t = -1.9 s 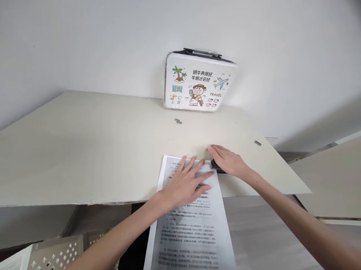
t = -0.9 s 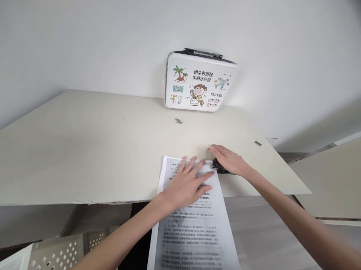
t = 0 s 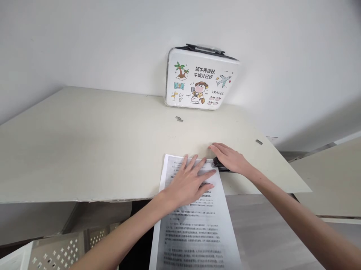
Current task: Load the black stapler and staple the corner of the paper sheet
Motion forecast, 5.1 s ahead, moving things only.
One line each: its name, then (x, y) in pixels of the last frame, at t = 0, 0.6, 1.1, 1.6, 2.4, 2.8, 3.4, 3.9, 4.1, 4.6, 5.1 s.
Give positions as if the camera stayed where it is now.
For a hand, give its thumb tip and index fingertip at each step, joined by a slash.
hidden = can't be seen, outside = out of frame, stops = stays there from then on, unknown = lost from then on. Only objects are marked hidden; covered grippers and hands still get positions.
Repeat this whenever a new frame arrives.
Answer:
black stapler: (223, 165) (223, 165) (223, 165) (222, 165) (226, 161) (227, 163) (228, 164) (239, 153) (239, 153) (250, 150) (254, 148)
printed paper sheet: (192, 213) (192, 213) (192, 213) (192, 213) (192, 209) (191, 211) (176, 190) (187, 173) (186, 174) (224, 143) (244, 140)
right hand: (214, 146)/(209, 153) (214, 146)/(209, 154) (213, 146)/(209, 154) (214, 148)/(207, 151) (211, 150)/(206, 144) (226, 146)/(219, 158) (232, 167)/(231, 162) (244, 158)/(241, 157) (244, 158)/(241, 157) (252, 154)/(251, 153) (257, 152)/(257, 151)

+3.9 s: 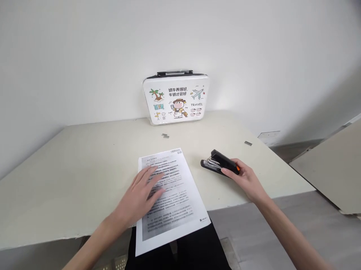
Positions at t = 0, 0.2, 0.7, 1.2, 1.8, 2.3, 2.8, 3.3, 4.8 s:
black stapler: (220, 164) (220, 164) (230, 159) (234, 156) (198, 159) (164, 159) stops
printed paper sheet: (168, 194) (167, 195) (207, 155) (228, 147) (223, 151) stops
left hand: (163, 191)/(165, 175) (156, 212)/(159, 185) (206, 167)/(200, 152) (219, 156)/(218, 143) (162, 158)/(166, 157) (142, 153)/(147, 156) (143, 154)/(147, 157) (142, 153)/(146, 156) (135, 149)/(141, 154)
right hand: (223, 169)/(224, 167) (223, 169)/(223, 167) (230, 164)/(232, 161) (234, 161)/(238, 158) (200, 162)/(203, 159) (167, 162)/(169, 158) (168, 159)/(168, 156) (176, 150)/(171, 152) (175, 150)/(171, 154)

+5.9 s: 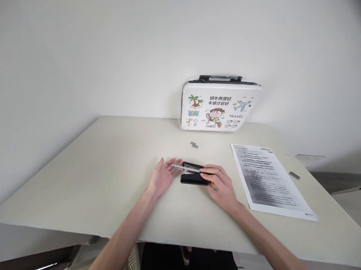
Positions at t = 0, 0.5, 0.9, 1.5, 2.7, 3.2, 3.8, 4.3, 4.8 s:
black stapler: (197, 174) (188, 174) (198, 172) (184, 151) (182, 144) stops
printed paper sheet: (266, 177) (266, 177) (266, 177) (266, 177) (266, 177) (266, 177) (267, 171) (264, 170) (261, 170)
strip of staples: hidden (167, 170) (166, 170) (165, 170) (271, 173) (302, 178) (305, 181) stops
left hand: (165, 157)/(175, 159) (162, 161)/(169, 160) (179, 172)/(181, 162) (162, 161)/(165, 160) (168, 159)/(174, 158) (169, 159)/(174, 157) (172, 159)/(176, 158) stops
right hand: (208, 179)/(199, 177) (203, 178)/(191, 177) (209, 178)/(202, 173) (185, 153)/(188, 149) (273, 178)/(273, 176) (290, 190)/(291, 183) (265, 201)/(272, 187) (256, 196)/(275, 185) (260, 197)/(270, 187)

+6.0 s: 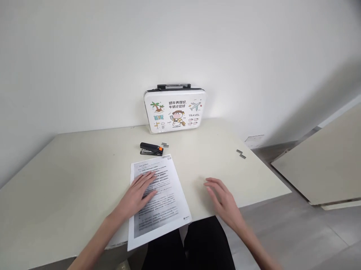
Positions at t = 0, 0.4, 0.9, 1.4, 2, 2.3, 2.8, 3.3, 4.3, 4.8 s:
black stapler: (152, 149) (152, 149) (152, 149) (152, 149) (154, 147) (186, 168) (202, 178) stops
printed paper sheet: (156, 195) (147, 196) (152, 192) stops
left hand: (157, 193)/(159, 178) (138, 197)/(137, 182) (130, 187)/(127, 176) (141, 173)/(138, 164) (155, 149)/(154, 146) (184, 170)/(182, 164) (202, 183)/(201, 175) (192, 184)/(189, 182) (172, 163)/(172, 158) (168, 147)/(168, 147)
right hand: (210, 190)/(203, 186) (208, 178)/(206, 180) (209, 178)/(206, 181) (209, 179)/(206, 181) (210, 179)/(206, 180) (214, 174)/(209, 176) (216, 173)/(210, 172) (215, 173)/(207, 172) (208, 180)/(207, 171) (207, 180)/(207, 171)

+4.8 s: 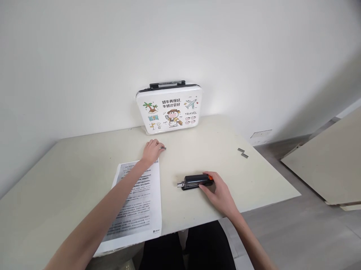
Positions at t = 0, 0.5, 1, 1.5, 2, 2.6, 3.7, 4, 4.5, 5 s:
printed paper sheet: (134, 201) (134, 201) (134, 201) (134, 201) (134, 201) (134, 201) (134, 201) (134, 201) (134, 201) (138, 218)
strip of staples: (162, 149) (164, 152) (171, 178) (178, 183) (178, 186) (179, 185) hidden hidden hidden hidden
strip of staples: (164, 148) (167, 155) stops
left hand: (163, 149)/(164, 149) (166, 154)/(167, 154) (173, 176)/(176, 175) (181, 185)/(182, 183) (180, 188)/(181, 185) (182, 186)/(183, 184) (184, 193)/(183, 190) (188, 189)/(188, 182) (165, 170)/(164, 167) (149, 170)/(146, 169)

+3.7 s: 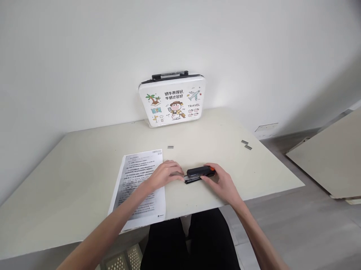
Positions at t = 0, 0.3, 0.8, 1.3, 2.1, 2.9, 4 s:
printed paper sheet: (139, 186) (139, 186) (139, 186) (144, 202) (163, 222) (159, 226) (162, 235)
left hand: (186, 181)/(185, 178) (190, 178)/(189, 172) (167, 160)/(167, 158) (152, 160)/(149, 160) (165, 172)/(164, 171) (183, 203)/(189, 188) (186, 208)/(192, 191)
right hand: (203, 175)/(205, 167) (203, 176)/(204, 166) (203, 176)/(204, 169) (202, 177)/(204, 170) (202, 178)/(204, 171) (201, 180)/(205, 172) (184, 161)/(184, 164)

